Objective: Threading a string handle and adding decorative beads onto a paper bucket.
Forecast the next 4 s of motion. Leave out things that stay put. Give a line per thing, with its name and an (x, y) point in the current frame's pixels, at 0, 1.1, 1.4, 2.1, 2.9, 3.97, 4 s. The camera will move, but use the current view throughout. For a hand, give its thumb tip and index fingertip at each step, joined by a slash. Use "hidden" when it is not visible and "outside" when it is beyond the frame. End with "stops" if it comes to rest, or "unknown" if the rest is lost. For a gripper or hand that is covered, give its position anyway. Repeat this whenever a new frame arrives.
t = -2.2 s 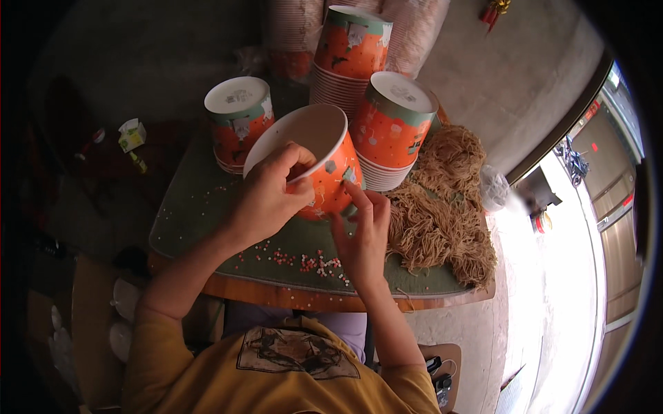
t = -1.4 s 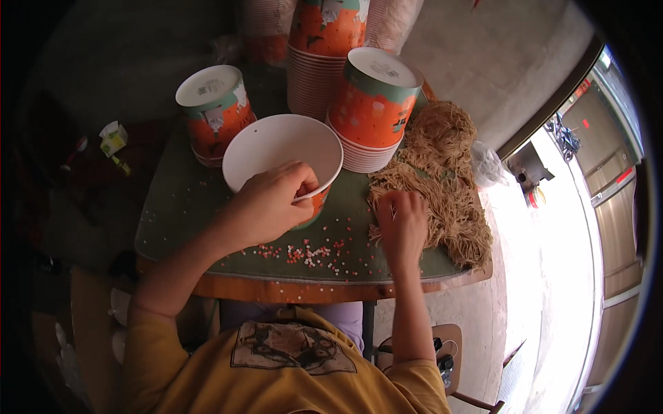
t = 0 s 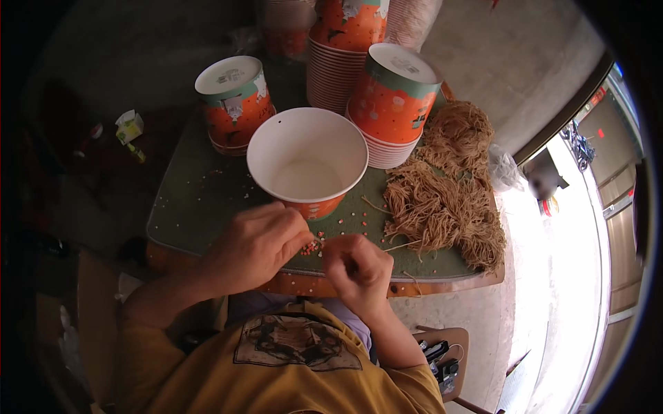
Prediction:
piece of jute string: (319, 241) (339, 209) (342, 204) (348, 211) (335, 198) (343, 196) (344, 196)
left hand: (308, 245)/(294, 239) (320, 193)/(330, 178) (334, 201)/(354, 178) (333, 214)/(329, 197) (328, 197)/(338, 180) (341, 188)/(350, 159) (342, 188)/(350, 158)
right hand: (327, 255)/(331, 248) (343, 212)/(350, 214) (347, 219)/(354, 223) (349, 221)/(355, 219) (341, 202)/(345, 196) (348, 177)/(343, 177) (350, 176)/(345, 177)

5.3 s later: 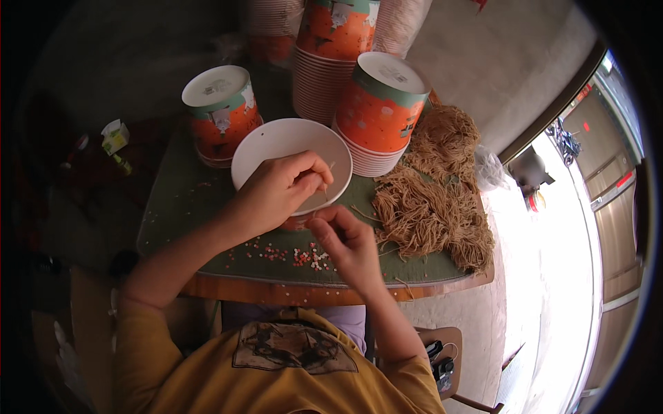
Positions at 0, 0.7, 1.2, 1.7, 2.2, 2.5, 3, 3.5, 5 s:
orange paper bucket: (291, 169) (291, 169) (295, 181) (300, 183) stops
piece of jute string: (325, 186) (340, 189) (338, 194) (347, 196) (344, 205) (341, 206) (354, 209) (341, 208) (346, 211)
left hand: (314, 181)/(321, 180) (332, 191)/(341, 184) (335, 203)/(338, 199) (345, 201)/(350, 177) (341, 198)/(349, 180) (342, 197)/(347, 185) (337, 206)/(343, 193) (332, 211)/(347, 192) (340, 211)/(337, 193)
right hand: (313, 224)/(310, 227) (345, 176)/(344, 177) (338, 175)/(343, 175) (344, 178)/(345, 174) (348, 206)/(358, 205) (337, 214)/(348, 210) (375, 206)/(371, 199) (341, 215)/(349, 213) (351, 214)/(356, 212)

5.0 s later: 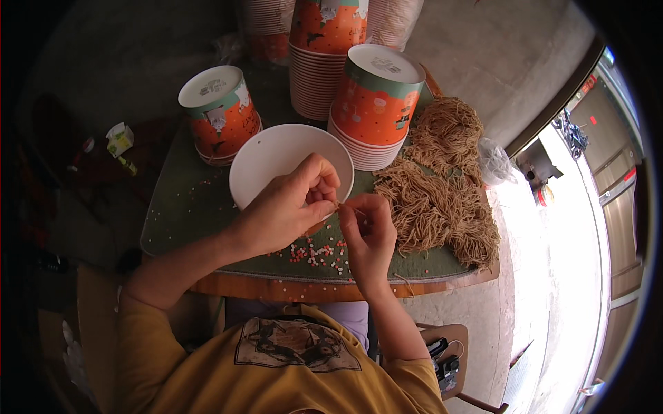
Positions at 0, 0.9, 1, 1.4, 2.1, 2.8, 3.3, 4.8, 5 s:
orange paper bucket: (291, 174) (291, 174) (291, 174) (291, 174) (291, 174) (291, 174) (292, 157) (256, 166) (256, 166)
piece of jute string: (339, 205) (339, 212) (338, 212) (325, 221) (308, 237) (289, 232) (271, 219) (315, 159) (307, 155)
left hand: (332, 205)/(328, 188) (325, 209)/(333, 200) (325, 206)/(331, 199) (319, 212)/(330, 198) (308, 237)/(315, 238) (287, 222)/(295, 225) (263, 179)/(273, 187) (291, 244)/(285, 244) (286, 239)/(276, 238)
right hand: (345, 208)/(350, 207) (346, 215)/(348, 216) (346, 214)/(347, 217) (325, 228)/(326, 232) (297, 273)/(291, 275) (285, 272)/(283, 279) (272, 276)/(276, 276) (347, 193)/(349, 180) (294, 251)/(289, 228)

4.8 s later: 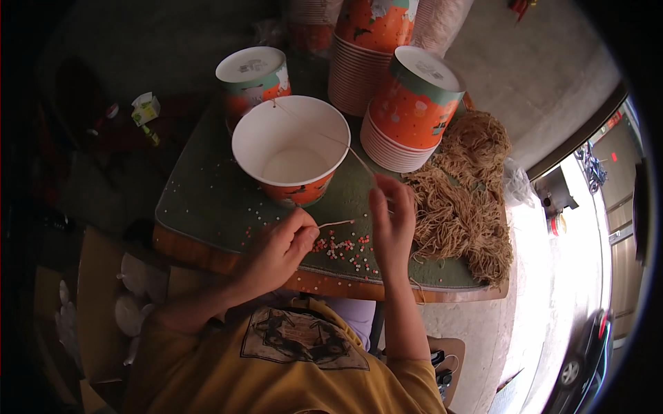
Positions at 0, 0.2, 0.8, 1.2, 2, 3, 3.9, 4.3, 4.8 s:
piece of jute string: (350, 151) (342, 146) (342, 147) (342, 146) (327, 136) (342, 164) (340, 159) (340, 160) (334, 172)
left hand: (314, 233)/(308, 232) (309, 227)/(300, 224) (290, 190)/(293, 177) (288, 188)/(293, 176) (316, 171)/(315, 169) (324, 168)/(325, 167) (333, 174)/(331, 180) (332, 174)/(330, 180) (329, 170)/(332, 176)
right hand: (377, 190)/(380, 178) (316, 241)/(315, 216) (318, 202)/(324, 213) (314, 196)/(319, 207) (324, 181)/(332, 171) (331, 201)/(334, 201) (338, 187)/(345, 184) (337, 187)/(344, 187) (325, 194)/(328, 189)

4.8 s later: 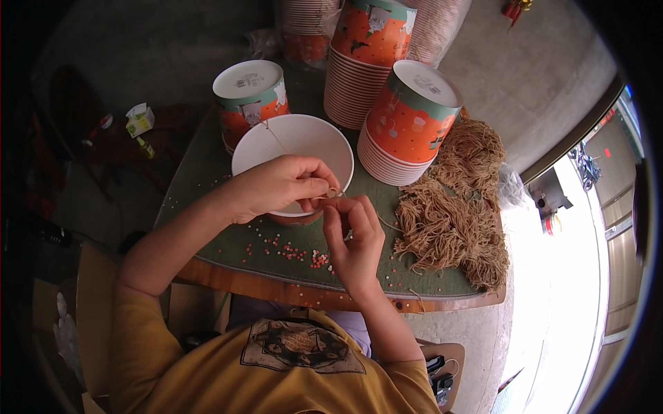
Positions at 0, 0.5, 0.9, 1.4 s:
left hand: (331, 189)/(334, 194) (323, 195)/(330, 184) (317, 198)/(338, 181) (311, 202)/(313, 191)
right hand: (327, 212)/(330, 207) (334, 200)/(341, 198) (329, 202)/(337, 207) (320, 207)/(331, 206)

